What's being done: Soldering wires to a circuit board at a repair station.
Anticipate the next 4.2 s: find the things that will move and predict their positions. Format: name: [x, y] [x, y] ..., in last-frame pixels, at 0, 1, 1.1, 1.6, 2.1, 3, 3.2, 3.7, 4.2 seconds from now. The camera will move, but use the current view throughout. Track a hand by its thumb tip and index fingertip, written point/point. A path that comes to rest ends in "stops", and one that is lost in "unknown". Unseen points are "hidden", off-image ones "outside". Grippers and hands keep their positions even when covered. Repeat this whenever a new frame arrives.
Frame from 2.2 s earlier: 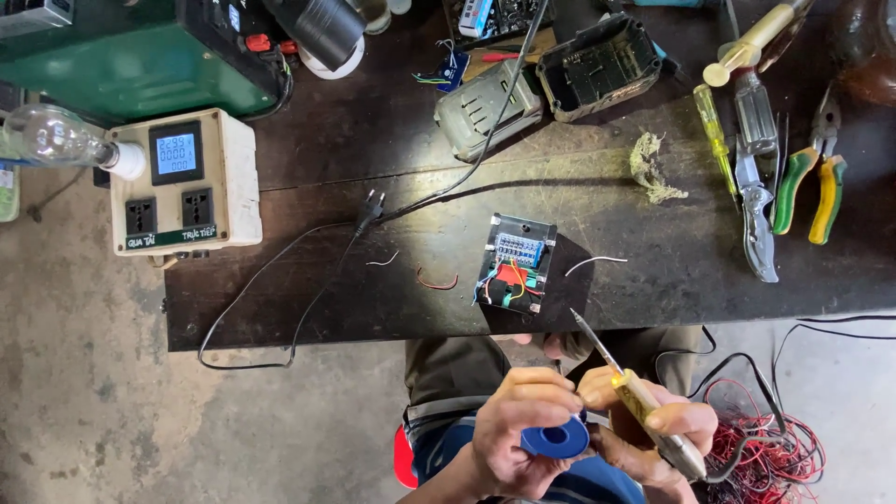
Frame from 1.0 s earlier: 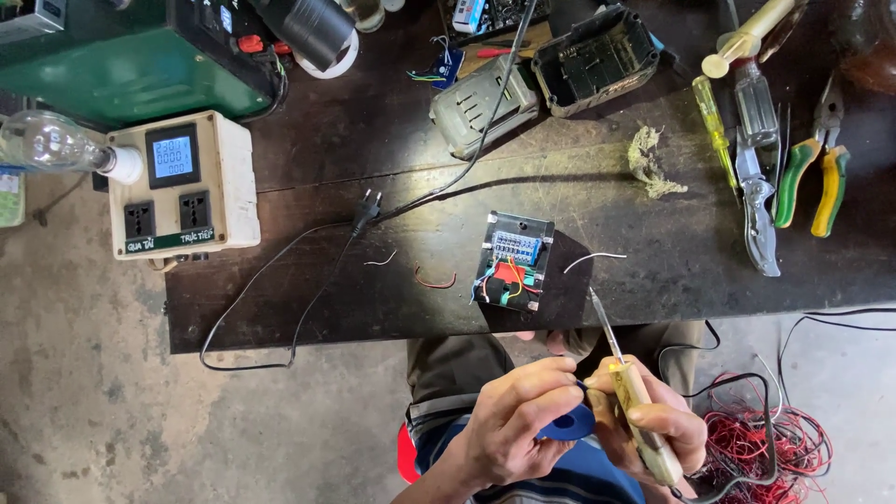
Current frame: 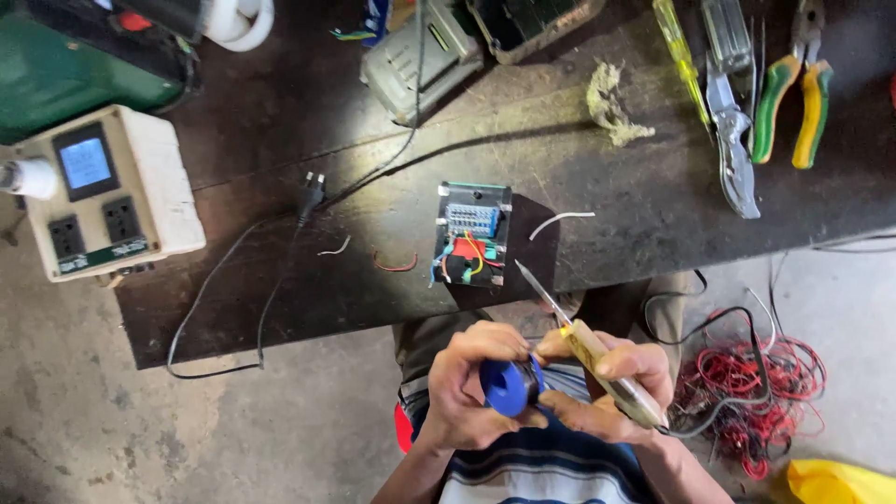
soldering iron with yellowish handle: [594, 353] [617, 357] [613, 359] [602, 348] [565, 320] [532, 298] [534, 298] [539, 286] [537, 284]
blue spool of solder wire: [511, 385] [512, 394] [504, 396] [386, 355] [385, 275] stops
left hand: [540, 427]/[509, 359] [535, 410]/[540, 354] [531, 431]/[537, 355] [413, 332]/[418, 347] [416, 248]/[415, 263] stops
right hand: [553, 415]/[591, 374] [624, 379]/[577, 345] [568, 381]/[613, 390] [613, 380]/[555, 347] [556, 344]/[563, 308] [518, 313]/[528, 288] [520, 312]/[531, 287] [532, 306]/[541, 273] [531, 306]/[541, 270]

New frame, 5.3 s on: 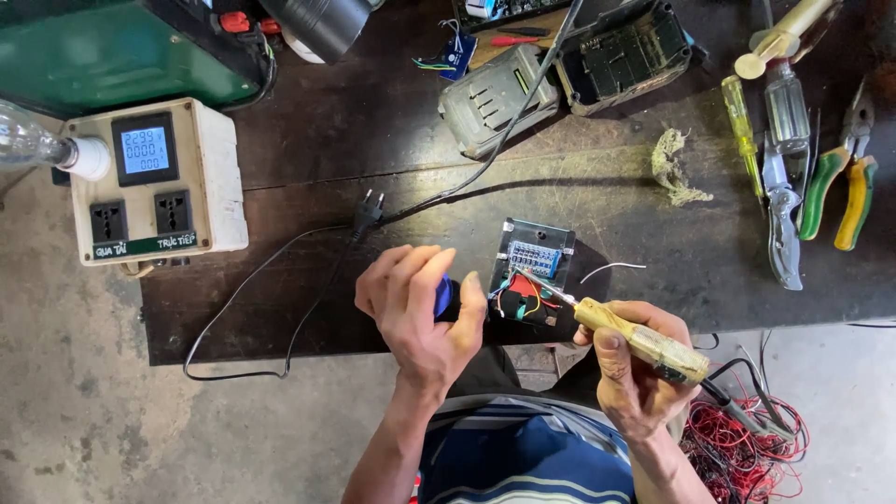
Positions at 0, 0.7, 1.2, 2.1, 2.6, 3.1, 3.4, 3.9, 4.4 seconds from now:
soldering iron with yellowish handle: [612, 325] [606, 330] [610, 331] [609, 327] [614, 324] [622, 297] stops
blue spool of solder wire: [438, 295] [420, 290] stops
left hand: [467, 274]/[453, 261] [507, 276]/[503, 290] [507, 273]/[507, 290] [505, 273]/[506, 289] [504, 271]/[506, 287] [504, 272]/[506, 286] [506, 274]/[506, 283] [502, 294]/[497, 294] [501, 297]/[498, 303]
right hand: [605, 332]/[617, 310] [596, 339]/[590, 325] [601, 343]/[609, 319] [603, 339]/[603, 315] [610, 337]/[621, 309] [620, 303]/[629, 291] [623, 295]/[628, 282] [623, 295]/[627, 283] [618, 299]/[621, 289]

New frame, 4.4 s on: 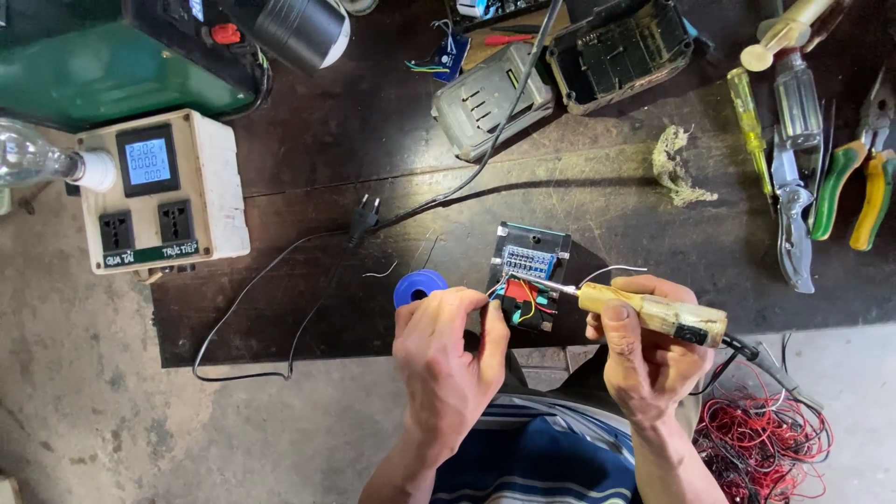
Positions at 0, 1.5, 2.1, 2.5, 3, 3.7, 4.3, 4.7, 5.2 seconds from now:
soldering iron with yellowish handle: [616, 304] [616, 310] [618, 311] [618, 316] [666, 312] [707, 275] [707, 274] [703, 272] [699, 277]
left hand: [492, 304]/[488, 310] [511, 287]/[505, 283] [515, 282]/[507, 281] [515, 286]/[509, 280] [515, 287]/[509, 281] [510, 276]/[507, 276] [511, 278]/[505, 272] [494, 303]/[484, 288] [491, 354]/[453, 311]
right hand: [613, 306]/[618, 295] [609, 312]/[618, 301] [612, 318]/[662, 315] [614, 317]/[620, 306] [676, 325]/[689, 313] [740, 281]/[726, 263] [747, 282]/[727, 266] [735, 279]/[723, 261] [728, 279]/[715, 276]

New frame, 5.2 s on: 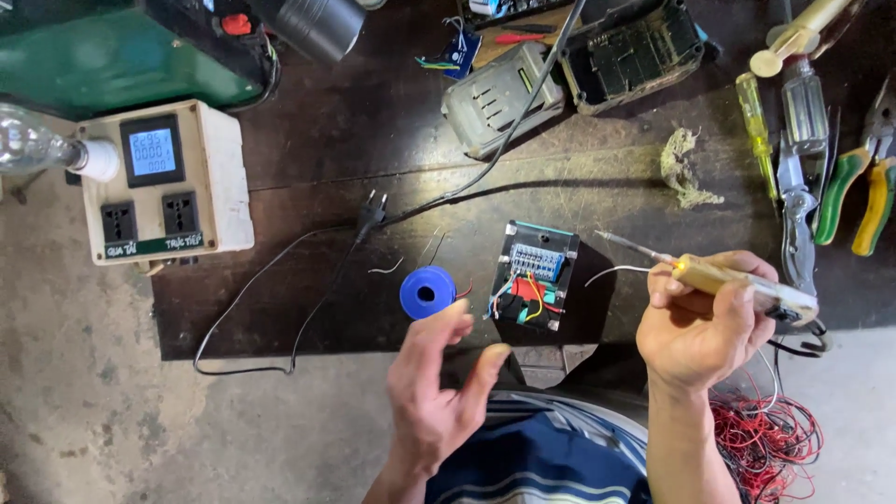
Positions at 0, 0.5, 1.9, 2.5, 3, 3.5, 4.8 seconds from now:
soldering iron with yellowish handle: [706, 277] [698, 282] [646, 335] [613, 335] [609, 331] stops
left hand: [499, 353]/[462, 309] [501, 333]/[491, 315] [496, 330]/[485, 295] [493, 303]/[492, 298] [490, 304]/[486, 303] stops
right hand: [735, 279]/[721, 277] [723, 291]/[715, 272] [653, 347]/[658, 322] [611, 343]/[620, 320] [604, 335]/[616, 317] stops

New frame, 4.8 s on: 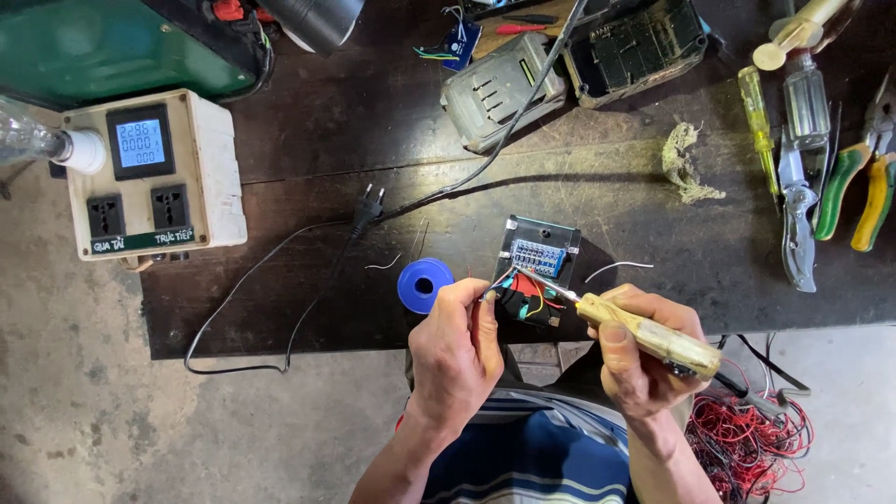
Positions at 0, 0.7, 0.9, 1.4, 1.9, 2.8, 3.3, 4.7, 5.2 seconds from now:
soldering iron with yellowish handle: [617, 321] [627, 326] [627, 326] [626, 323] [625, 324] [644, 330] [702, 316] [629, 331] [617, 329]
left hand: [489, 301]/[484, 291] [484, 294]/[487, 286] [480, 292]/[486, 289] [482, 290]/[490, 291] [482, 291]/[496, 288] [477, 319]/[475, 286] [483, 316]/[476, 296] [507, 285]/[506, 291] [498, 283]/[496, 284]
right hand: [614, 326]/[624, 309] [626, 335]/[635, 308] [625, 333]/[635, 309] [621, 331]/[633, 308] [624, 331]/[635, 308] [647, 338]/[656, 317] [733, 333]/[718, 308] [623, 338]/[638, 315] [607, 333]/[624, 311]

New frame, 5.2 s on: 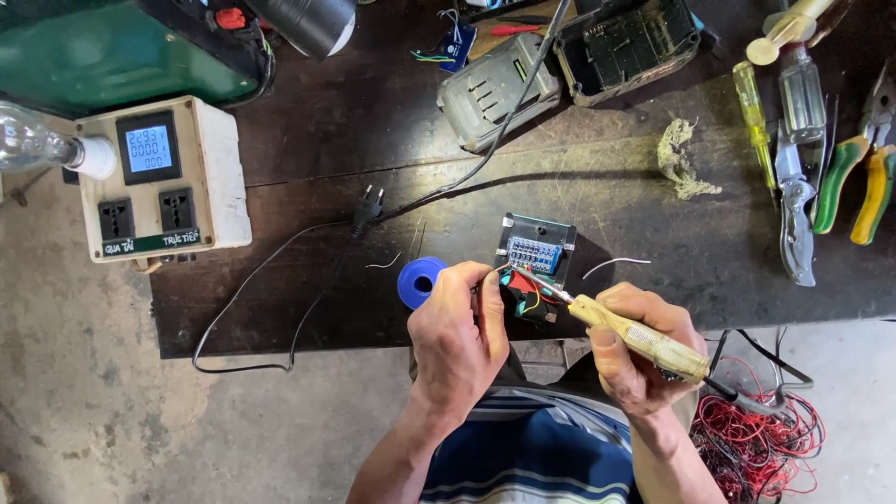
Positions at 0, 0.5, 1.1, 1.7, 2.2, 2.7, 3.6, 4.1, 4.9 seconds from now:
soldering iron with yellowish handle: [610, 323] [609, 322] [610, 319] [592, 338] [591, 338] [582, 345] [713, 391] outside outside
left hand: [492, 278]/[491, 280] [492, 278]/[491, 280] [493, 279]/[492, 281] [492, 279]/[493, 280] [492, 276]/[494, 282] [491, 277]/[493, 283] [423, 321]/[434, 315] [519, 371]/[532, 378] outside
right hand: [600, 327]/[618, 305] [600, 325]/[616, 304] [593, 319]/[616, 303] [575, 315]/[593, 318] [572, 320]/[595, 316] [564, 323]/[581, 321] [725, 421]/[745, 389] outside outside

